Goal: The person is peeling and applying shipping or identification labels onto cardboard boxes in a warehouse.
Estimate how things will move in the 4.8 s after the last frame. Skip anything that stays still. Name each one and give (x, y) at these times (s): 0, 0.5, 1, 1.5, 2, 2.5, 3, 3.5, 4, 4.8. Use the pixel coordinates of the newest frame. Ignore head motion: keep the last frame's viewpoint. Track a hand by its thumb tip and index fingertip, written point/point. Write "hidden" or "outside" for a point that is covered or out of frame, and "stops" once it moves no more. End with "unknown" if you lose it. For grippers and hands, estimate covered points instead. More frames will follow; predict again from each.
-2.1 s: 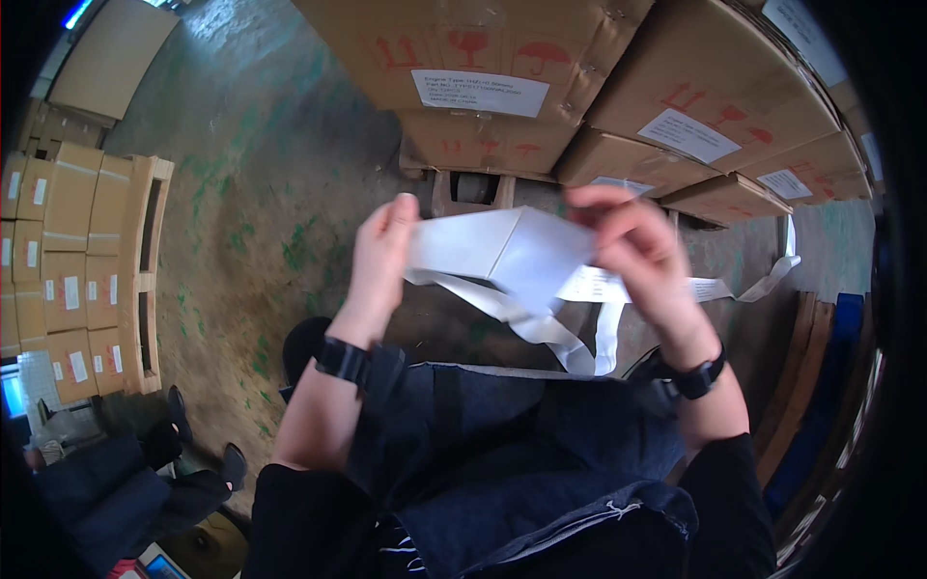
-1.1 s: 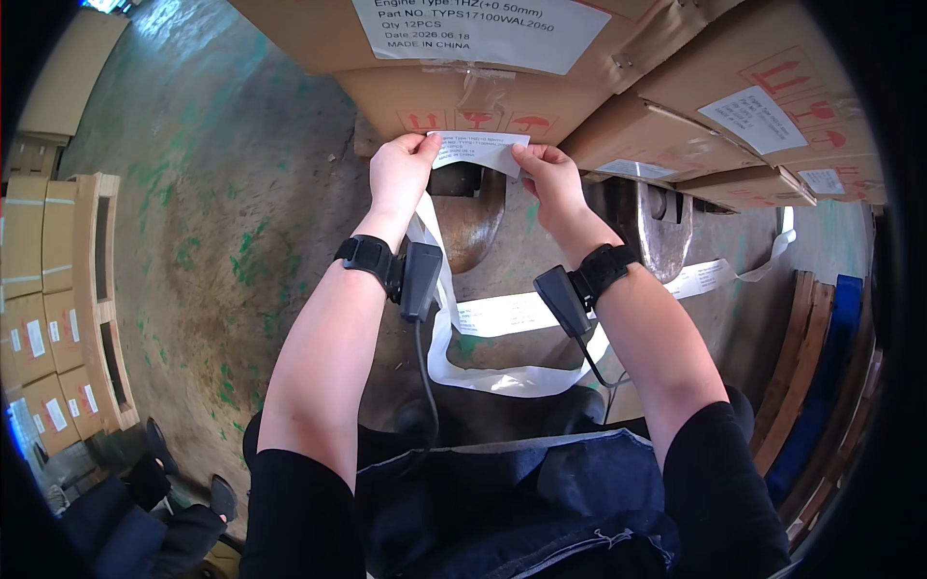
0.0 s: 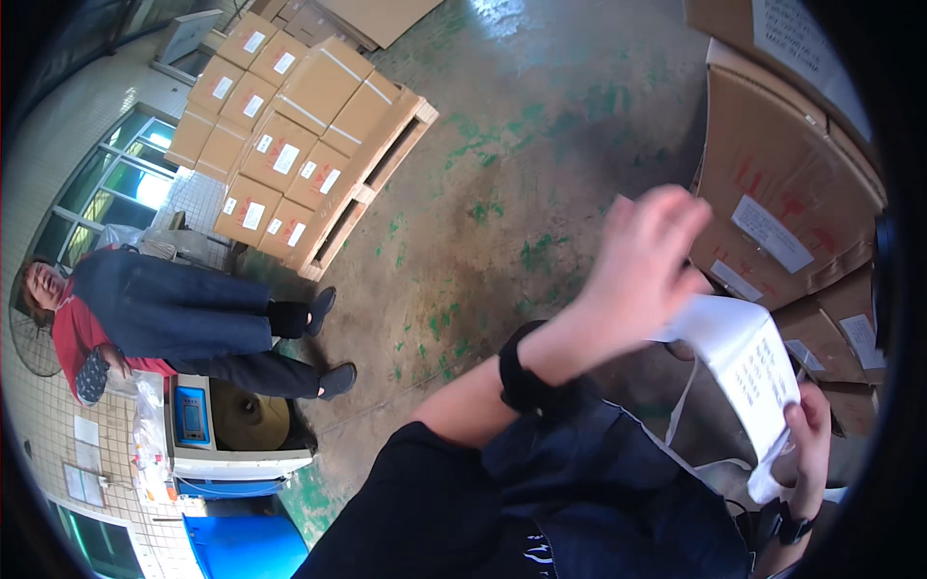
long white label backing strip: (710, 330) (717, 455) (761, 407) (752, 472) (743, 444) (740, 441) (719, 428) hidden hidden hidden
white printed label: (762, 384) (795, 484) (797, 451) (809, 423) (845, 440) (839, 421) (838, 410) hidden hidden hidden
white printed label: hidden hidden hidden hidden (710, 448) (702, 452) (672, 430) (763, 568) hidden hidden
left hand: (691, 283)/(697, 208) (754, 470)/(757, 452) (724, 439)/(743, 420) (761, 460)/(784, 430) (688, 453)/(724, 385) (680, 463)/(710, 396) (614, 447)/(658, 400) outside/(736, 576) unknown
right hand: (790, 405)/(784, 405) (822, 442)/(835, 419) (790, 457)/(782, 453) (817, 451)/(810, 420) (839, 427)/(832, 429) (838, 412)/(833, 406) (827, 418)/(827, 412) unknown

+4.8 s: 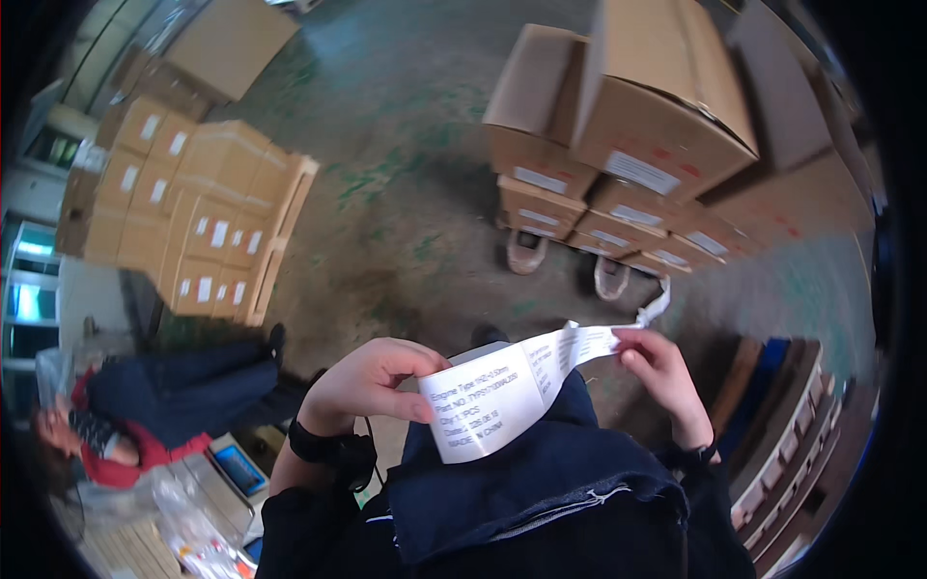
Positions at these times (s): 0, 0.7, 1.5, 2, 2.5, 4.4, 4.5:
long white label backing strip: (558, 355) (279, 152) outside outside outside outside outside
white printed label: (481, 402) (224, 181) outside outside outside (635, 49) (635, 49)
left hand: (433, 414)/(436, 397) (180, 189)/(203, 177) outside outside outside (628, 2)/(644, 10) outside
right hand: (622, 357)/(616, 332) (306, 179)/(305, 172) outside outside outside (594, 40)/(604, 59) (578, 10)/(594, 18)

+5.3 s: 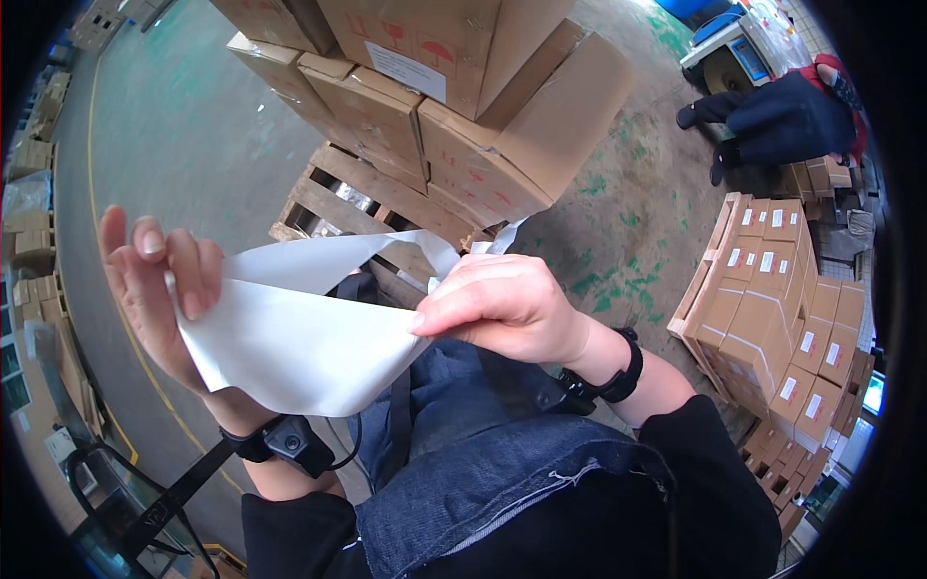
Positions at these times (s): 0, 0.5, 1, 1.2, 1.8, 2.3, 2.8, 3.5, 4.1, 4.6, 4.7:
long white label backing strip: (297, 326) (378, 327) (376, 278) (429, 279) (415, 249) (406, 314) (303, 387) (413, 362) (393, 242) (404, 245) (405, 245)
white printed label: (369, 362) (447, 305) (450, 236) (471, 218) (483, 193) stops
white printed label: hidden hidden hidden hidden hidden hidden (315, 322) (408, 302) (452, 238) (477, 207) (478, 206)
left hand: (123, 268)/(119, 201) (269, 245)/(273, 226) (447, 227)/(441, 222) (453, 208)/(447, 209) (461, 172)/(459, 177) (343, 255)/(335, 233) (135, 335)/(122, 323) (358, 298)/(370, 303) (444, 218)/(441, 217) (457, 193)/(456, 199) (458, 192)/(457, 199)
right hand: (442, 334)/(417, 319) (487, 309)/(489, 305) (464, 226)/(448, 201) (487, 238)/(494, 214) (510, 210)/(511, 217) (462, 274)/(471, 256) (382, 312)/(370, 313) (429, 303)/(427, 298) (452, 226)/(437, 204) (490, 219)/(496, 220) (493, 218)/(499, 223)

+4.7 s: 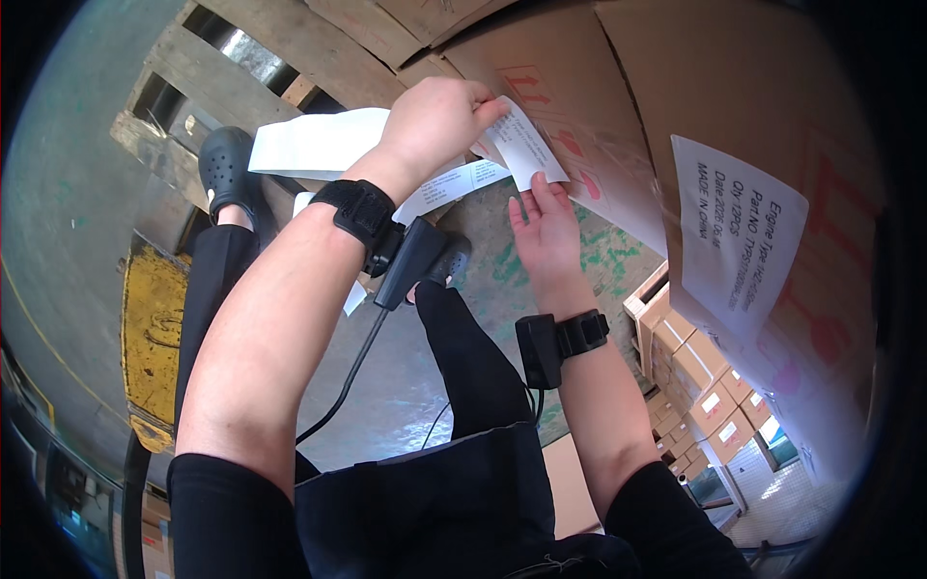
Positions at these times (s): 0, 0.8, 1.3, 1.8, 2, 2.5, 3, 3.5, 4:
long white label backing strip: (326, 148) (379, 212) (361, 473) (350, 485) (348, 482) (279, 381) (379, 236) stops
white printed label: (526, 146) (507, 121) stops
left hand: (504, 107)/(484, 113) (290, 399)/(292, 250) unknown
right hand: (540, 176)/(546, 187) (504, 234)/(498, 182) unknown

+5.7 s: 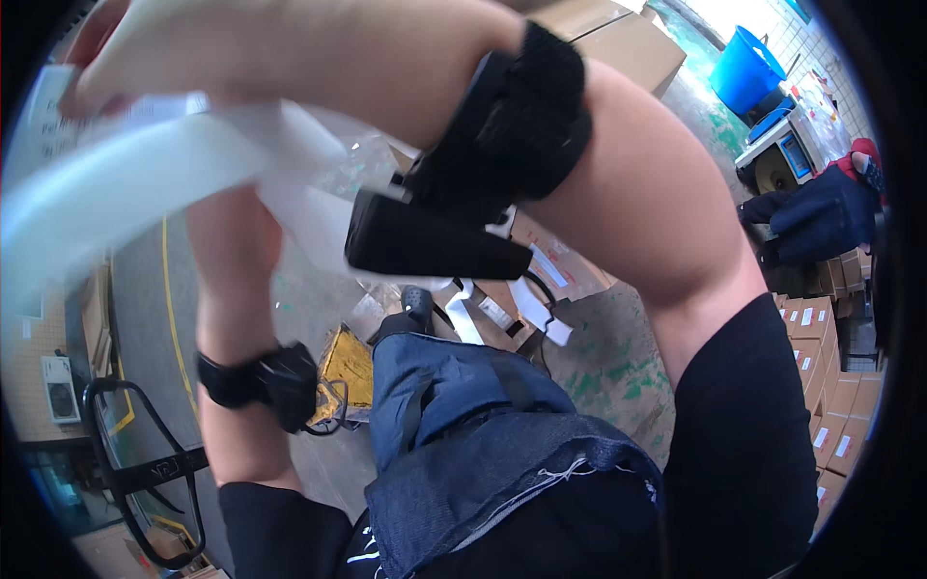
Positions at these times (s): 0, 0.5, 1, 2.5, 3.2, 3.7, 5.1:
long white label backing strip: (217, 166) (407, 231) (408, 276) (435, 284) stops
left hand: (243, 153)/(228, 123) (326, 199)/(332, 188) (357, 220)/(363, 211) outside outside (301, 570)/(301, 567) (140, 254)/(142, 251)
right hand: (77, 106)/(80, 78) (521, 227)/(505, 222) (489, 243)/(499, 235) outside outside outside (220, 313)/(218, 316)

